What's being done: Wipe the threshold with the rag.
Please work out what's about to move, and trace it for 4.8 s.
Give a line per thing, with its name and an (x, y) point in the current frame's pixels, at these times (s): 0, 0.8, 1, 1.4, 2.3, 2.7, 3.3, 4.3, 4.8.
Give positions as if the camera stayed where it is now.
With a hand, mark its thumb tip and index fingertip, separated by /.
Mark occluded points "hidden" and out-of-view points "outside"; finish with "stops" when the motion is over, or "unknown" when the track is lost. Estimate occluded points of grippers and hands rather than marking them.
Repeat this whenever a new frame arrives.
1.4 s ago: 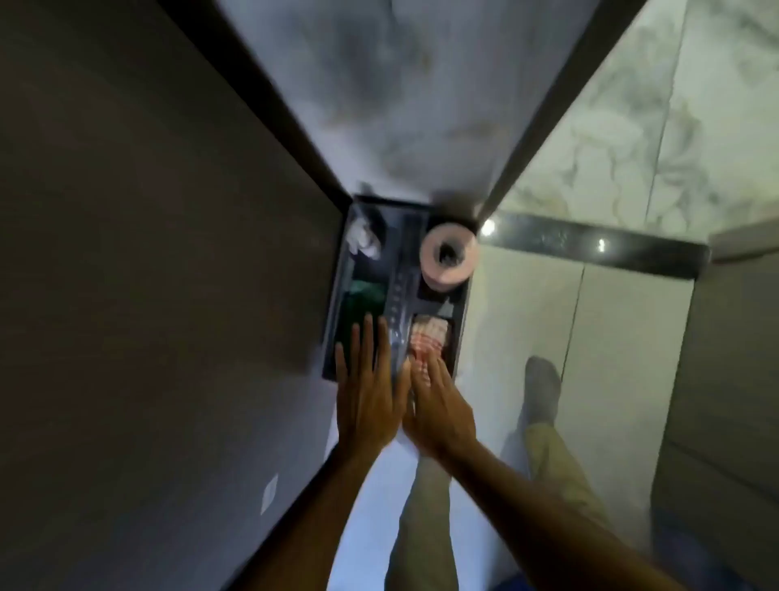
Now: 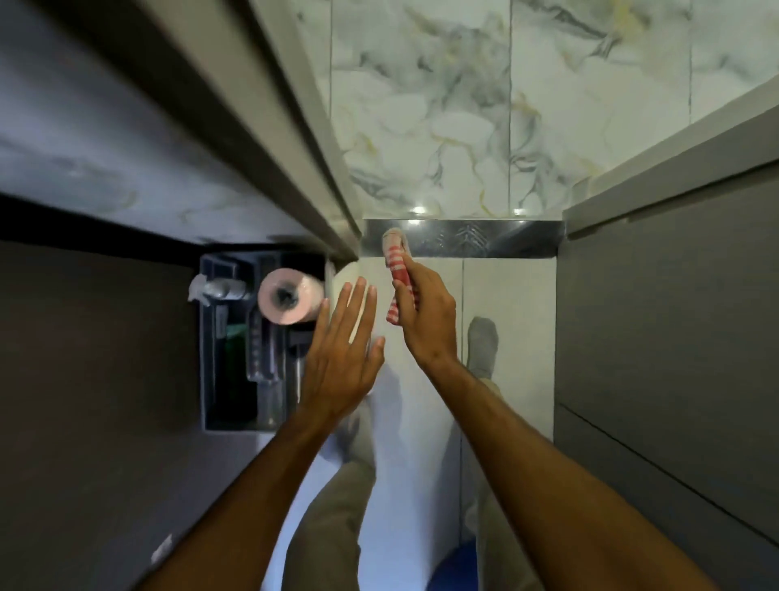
red and white checkered rag: (397, 273) (417, 239) (402, 258) (401, 253) (408, 261) (405, 249) (442, 269) (490, 259) (516, 252)
left hand: (377, 339)/(363, 295) (412, 277)/(393, 267) (402, 292)/(388, 272) (399, 287)/(385, 271) (401, 288)/(387, 270) (400, 288)/(387, 269) (400, 288)/(387, 269) (425, 286)/(415, 265) (425, 287)/(416, 264)
right hand: (396, 275)/(398, 262) (414, 260)/(417, 248) (403, 256)/(408, 243) (405, 271)/(400, 252) (408, 272)/(407, 250) (404, 265)/(406, 243) (442, 276)/(445, 254) (489, 265)/(498, 246) (505, 263)/(520, 246)

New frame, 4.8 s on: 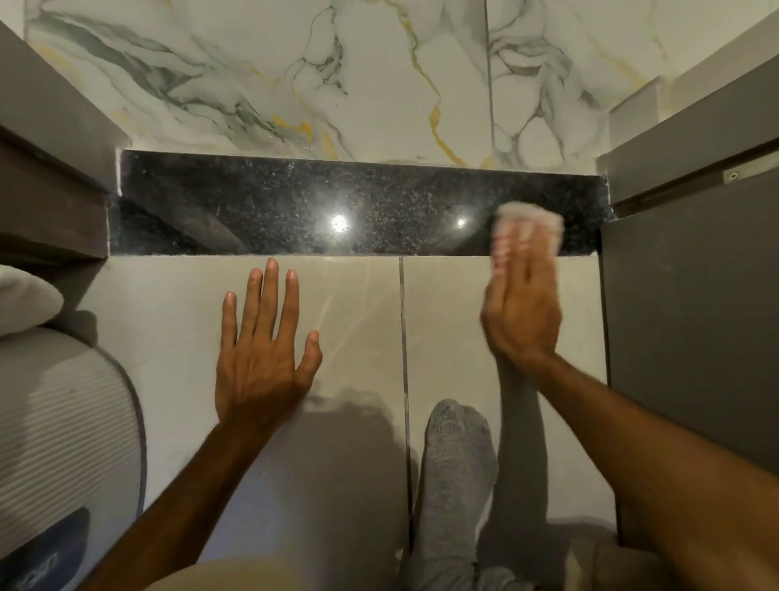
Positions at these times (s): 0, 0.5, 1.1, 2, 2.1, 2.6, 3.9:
red and white checkered rag: (525, 239) (553, 243) (385, 152) (294, 145) (305, 142) (223, 221) (258, 359)
left hand: (308, 332)/(281, 274) (308, 329)/(280, 274) (235, 342)/(188, 297) (239, 338)/(191, 296) (241, 337)/(193, 295) (231, 344)/(174, 300) (169, 450)/(89, 362)
right hand: (500, 267)/(533, 224) (520, 271)/(557, 241) (346, 175)/(371, 128) (292, 173)/(307, 133) (290, 177)/(302, 129) (252, 273)/(220, 216) (265, 408)/(259, 313)

